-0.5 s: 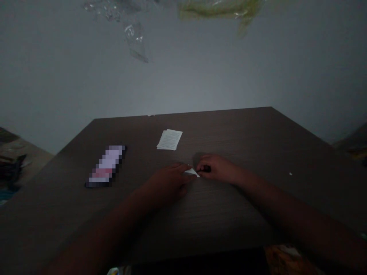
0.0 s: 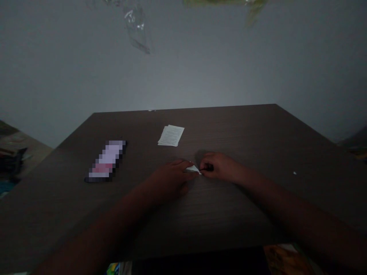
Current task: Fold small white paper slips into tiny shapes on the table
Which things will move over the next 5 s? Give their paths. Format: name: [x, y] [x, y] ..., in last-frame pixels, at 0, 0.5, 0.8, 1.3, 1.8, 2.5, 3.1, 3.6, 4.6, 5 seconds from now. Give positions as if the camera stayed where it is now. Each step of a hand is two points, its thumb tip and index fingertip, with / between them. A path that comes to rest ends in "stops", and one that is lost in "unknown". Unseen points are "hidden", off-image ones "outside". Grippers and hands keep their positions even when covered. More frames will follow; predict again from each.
left hand: [184, 184]/[197, 176] [183, 183]/[197, 176] [190, 180]/[196, 171] [187, 177]/[193, 170] [190, 178]/[187, 171] [191, 176]/[188, 172] [189, 176]/[193, 175] [189, 178]/[197, 171] [191, 178]/[196, 174] [191, 179]/[195, 174]
right hand: [201, 173]/[201, 174] [196, 168]/[198, 169] [200, 158]/[199, 161] [197, 188]/[195, 177] [197, 177]/[198, 180] [197, 172]/[196, 174] [196, 169]/[197, 170] [196, 166]/[200, 163] stops

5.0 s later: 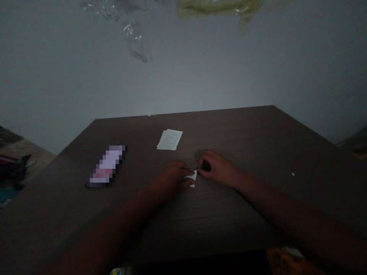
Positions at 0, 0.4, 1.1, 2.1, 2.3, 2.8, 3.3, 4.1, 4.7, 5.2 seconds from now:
small folded white paper slip: [193, 178] [192, 179] [192, 178] [190, 169] [191, 167] [194, 169] [193, 170] [194, 173] [196, 169] [196, 173]
left hand: [191, 182]/[194, 177] [190, 181]/[195, 176] [192, 182]/[197, 176] [187, 173]/[193, 164] [189, 171]/[194, 163] [192, 176]/[199, 166] [191, 174]/[192, 163] [194, 175]/[193, 165] [192, 175]/[195, 164] [192, 176]/[195, 163]
right hand: [197, 170]/[200, 167] [195, 173]/[200, 169] [195, 173]/[200, 169] [196, 170]/[195, 168] [192, 172]/[191, 172] [190, 171]/[184, 166] [191, 172]/[181, 163] [191, 171]/[185, 161] [194, 171]/[192, 162] [195, 169]/[194, 161]

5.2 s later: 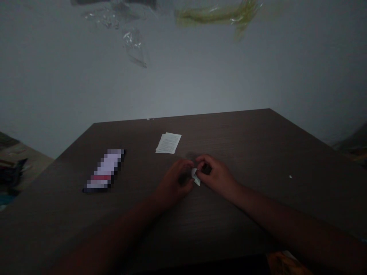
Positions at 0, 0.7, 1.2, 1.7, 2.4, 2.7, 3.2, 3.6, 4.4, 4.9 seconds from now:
small folded white paper slip: [196, 176] [194, 176] [193, 177] [191, 177] [190, 178] [188, 179] stops
left hand: [191, 180]/[194, 167] [189, 179]/[193, 169] [186, 178]/[194, 173] [186, 177]/[193, 173] [184, 180]/[191, 178] [183, 182]/[191, 181] [183, 184]/[191, 185] [182, 183]/[190, 183] [181, 182]/[185, 181] [179, 181]/[184, 175]
right hand: [194, 172]/[193, 164] [195, 176]/[194, 175] [196, 174]/[195, 175] [196, 176]/[194, 176] [196, 177]/[189, 179] [194, 182]/[188, 185] [194, 185]/[188, 188] [193, 190]/[193, 191] [190, 182]/[190, 184] [190, 180]/[188, 183]

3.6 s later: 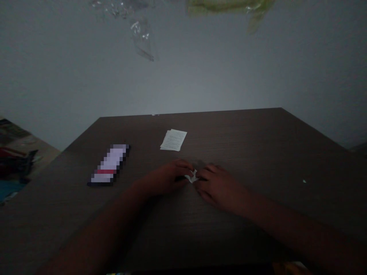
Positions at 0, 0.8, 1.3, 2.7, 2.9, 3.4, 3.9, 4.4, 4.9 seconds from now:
left hand: [186, 181]/[194, 181] [185, 180]/[189, 179] [182, 178]/[187, 173] [181, 178]/[186, 177] [182, 178]/[188, 177] [188, 180]/[193, 178] [186, 179]/[194, 177] [187, 182]/[193, 183] [186, 184]/[196, 182]
right hand: [197, 189]/[196, 189] [194, 181]/[193, 182] [194, 179]/[191, 181] [196, 180]/[196, 183] [198, 181]/[196, 184] [198, 181]/[196, 184] [202, 174]/[199, 176] [200, 174]/[200, 173] [200, 168]/[200, 168]

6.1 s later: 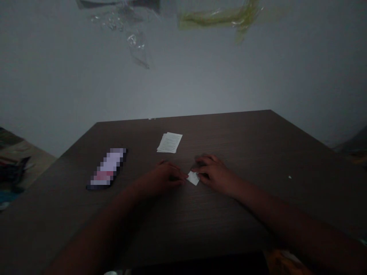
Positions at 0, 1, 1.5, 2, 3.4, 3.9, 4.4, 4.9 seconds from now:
left hand: [182, 184]/[187, 184] [184, 176]/[189, 179] [184, 173]/[184, 176] [184, 173]/[184, 176] [186, 178]/[191, 175] [181, 177]/[186, 178] [179, 179]/[189, 183] [176, 182]/[189, 184]
right hand: [197, 177]/[189, 173] [196, 177]/[195, 179] [195, 174]/[196, 177] [195, 173]/[197, 176] [194, 171]/[195, 174] [192, 179]/[190, 182] [191, 178]/[187, 179] [189, 179]/[187, 178]

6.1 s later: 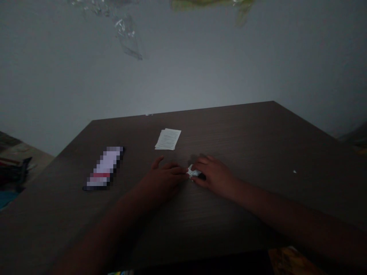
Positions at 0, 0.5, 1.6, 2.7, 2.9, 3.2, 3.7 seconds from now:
left hand: [176, 183]/[189, 178] [176, 186]/[192, 179] [177, 186]/[192, 180] [173, 182]/[189, 184] [174, 182]/[190, 186] stops
right hand: [191, 177]/[189, 174] [196, 175]/[190, 171] [195, 174]/[193, 176] [196, 174]/[192, 177] [195, 175]/[193, 178] [192, 174]/[195, 174] [196, 164]/[199, 167]

